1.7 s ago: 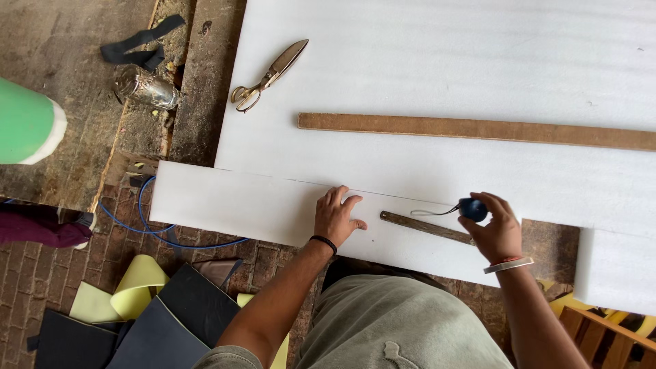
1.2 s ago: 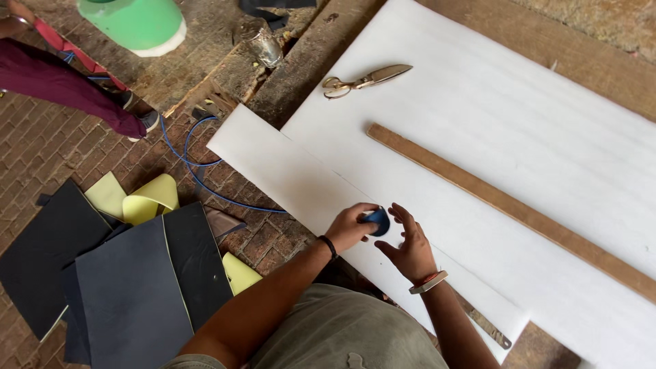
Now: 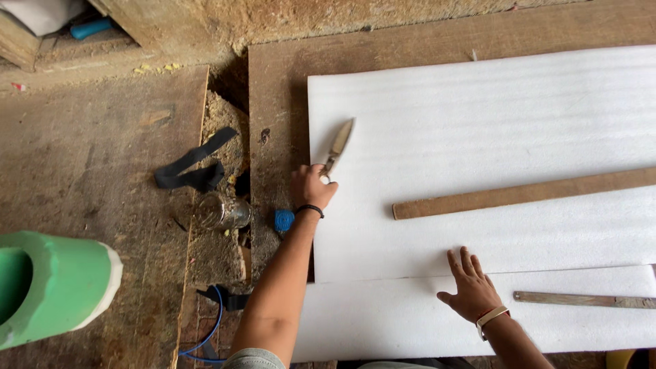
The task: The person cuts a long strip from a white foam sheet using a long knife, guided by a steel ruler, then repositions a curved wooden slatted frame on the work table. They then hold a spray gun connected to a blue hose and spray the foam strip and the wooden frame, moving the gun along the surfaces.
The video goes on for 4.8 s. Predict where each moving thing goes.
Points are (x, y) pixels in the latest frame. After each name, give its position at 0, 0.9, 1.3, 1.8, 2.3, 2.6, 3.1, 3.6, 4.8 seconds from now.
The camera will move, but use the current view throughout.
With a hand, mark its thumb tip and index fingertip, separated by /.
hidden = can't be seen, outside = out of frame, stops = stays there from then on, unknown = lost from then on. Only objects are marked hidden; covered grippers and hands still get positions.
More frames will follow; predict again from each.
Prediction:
large metal scissors: (332, 159) (302, 159) (284, 184) (284, 184) (284, 184) (284, 184) (284, 184) (284, 184) hidden
long wooden straightedge: (533, 192) (650, 182) (640, 116) (572, 19) outside stops
large white foam sheet: (523, 159) (523, 159) (523, 159) (523, 159) (523, 159) (523, 159) (603, 186) (609, 158) outside
left hand: (332, 184)/(321, 168) (335, 164)/(319, 153) (476, 141)/(431, 134) (475, 172)/(427, 132) (479, 178)/(432, 135) (494, 208)/(472, 177) (551, 313)/(539, 261) (517, 287)/(517, 241) outside
right hand: (438, 295)/(449, 249) (646, 203)/(649, 172) (647, 122)/(643, 108) (567, 38)/(565, 20) (563, 162)/(562, 147) outside outside outside unknown

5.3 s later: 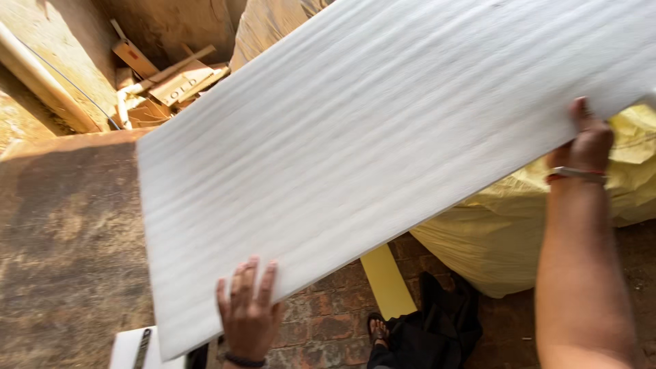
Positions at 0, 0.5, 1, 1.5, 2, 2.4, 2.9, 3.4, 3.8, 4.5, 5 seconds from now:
large white foam sheet: (430, 118) (448, 101) (350, 75) (350, 75) (350, 75) (350, 75) (350, 75) (350, 75) (350, 75) hidden hidden
curved wooden slatted frame: (298, 178) (298, 178) (298, 178) (298, 178) (273, 108) (275, 110) (287, 124) (298, 136) (292, 137) (200, 47) (62, 129)
left hand: (273, 294)/(268, 265) (386, 202)/(396, 170) (281, 243)/(272, 231) (242, 233)/(235, 226) (232, 222)/(227, 218) (228, 211)/(224, 207) (258, 171)/(257, 167) (300, 154)/(289, 151) (299, 150)/(292, 153) (140, 70)/(143, 85) outside
right hand: (566, 99)/(582, 84) (481, 89)/(488, 76) (323, 167)/(321, 160) (272, 165)/(273, 161) (280, 111)/(287, 100) (275, 118)/(286, 121) (306, 153)/(317, 157) (338, 159)/(358, 164) (348, 164)/(348, 176) (207, 18)/(202, 14) outside

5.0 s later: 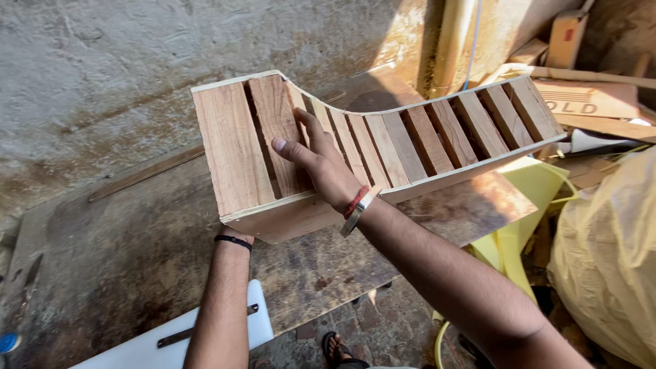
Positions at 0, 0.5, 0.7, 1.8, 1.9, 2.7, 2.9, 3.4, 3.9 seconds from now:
curved wooden slatted frame: (374, 154) (282, 178) (269, 172) (259, 165) (258, 162) (251, 159) (239, 157) stops
left hand: (242, 175)/(261, 168) (129, 209)/(149, 201) (122, 238)/(133, 234) (239, 230)/(217, 225) (231, 212)/(194, 214) (222, 183)/(206, 179) (266, 202)/(250, 191) (295, 212)/(278, 180) (294, 214)/(279, 189)
right hand: (279, 145)/(297, 111) (164, 190)/(165, 171) (259, 188)/(268, 165) (285, 197)/(283, 173) (286, 198)/(285, 171) (261, 204)/(261, 177) (307, 197)/(310, 169) (316, 205)/(315, 176) (316, 208)/(312, 185)

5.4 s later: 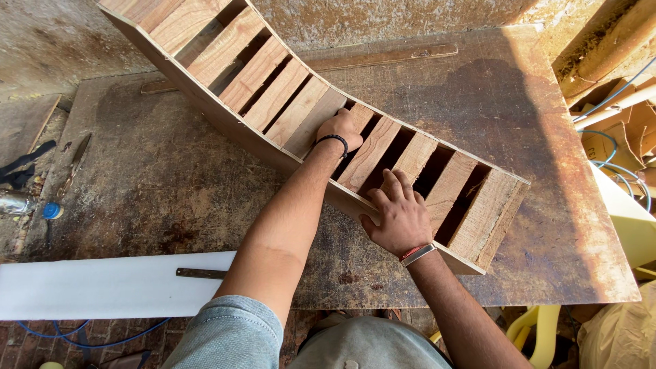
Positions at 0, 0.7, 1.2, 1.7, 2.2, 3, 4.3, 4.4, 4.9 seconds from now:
left hand: (349, 138)/(339, 113) (382, 154)/(384, 118) (387, 153)/(385, 123) (476, 183)/(463, 182) (470, 171)/(458, 168) (462, 147)/(458, 149) (453, 254)/(449, 250) (451, 247)/(447, 247) (456, 229)/(454, 235)
right hand: (364, 220)/(374, 192) (363, 221)/(369, 192) (462, 203)/(502, 174) (472, 205)/(508, 177) (466, 200)/(500, 174) (460, 191)/(496, 168) (509, 292)/(501, 285) (511, 293)/(504, 286) (520, 303)/(512, 295)

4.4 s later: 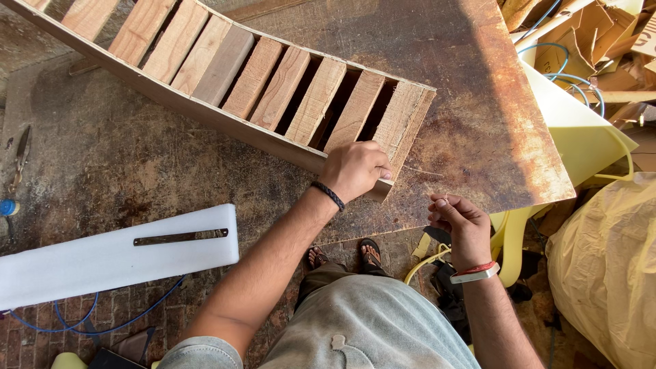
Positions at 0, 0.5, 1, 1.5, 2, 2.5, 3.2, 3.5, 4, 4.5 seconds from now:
left hand: (386, 170)/(382, 171) (386, 151)/(385, 157) (450, 206)/(442, 208) (465, 243)/(466, 239) (444, 220)/(451, 213) (397, 188)/(386, 144) (276, 198)/(274, 199) (204, 226)/(196, 214) (213, 247)/(215, 233) (237, 245)/(238, 227)
right hand: (442, 202)/(436, 197) (452, 210)/(445, 205) (459, 217)/(450, 218) (475, 244)/(461, 241) (541, 243)/(565, 242) (453, 177)/(451, 175) (292, 151)/(302, 160) (231, 188)/(239, 197) (232, 218)/(239, 226) (264, 187)/(271, 183)

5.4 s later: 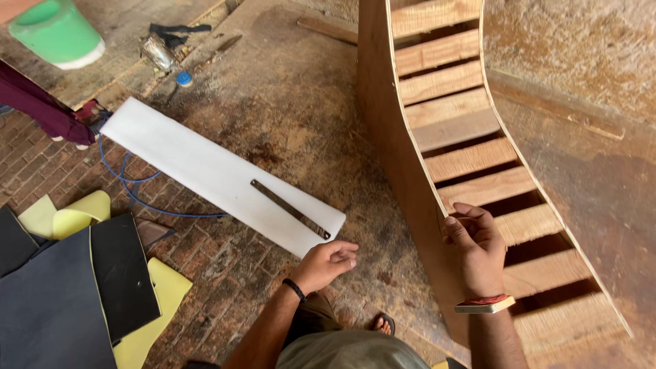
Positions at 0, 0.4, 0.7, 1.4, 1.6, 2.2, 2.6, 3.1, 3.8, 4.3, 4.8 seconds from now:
curved wooden slatted frame: (449, 135) (449, 135) (456, 154) (445, 175) (440, 182) (433, 162) stops
left hand: (353, 263)/(355, 248) (340, 198)/(344, 191) (359, 106)/(357, 90) (340, 79)/(330, 59) (313, 96)/(295, 78) (336, 164)/(376, 164) (320, 154)/(366, 148) (445, 209)/(453, 197) (449, 207)/(448, 177) (268, 252)/(263, 237) (234, 242)/(231, 232)
right hand: (449, 221)/(454, 208) (418, 182)/(428, 174) (414, 197)/(460, 170) (412, 225)/(448, 197) (419, 232)/(447, 203) (496, 228)/(543, 207) (505, 228)/(531, 212) (509, 250)/(524, 236) (478, 228)/(495, 211) (448, 209)/(461, 193) (332, 234)/(336, 218)

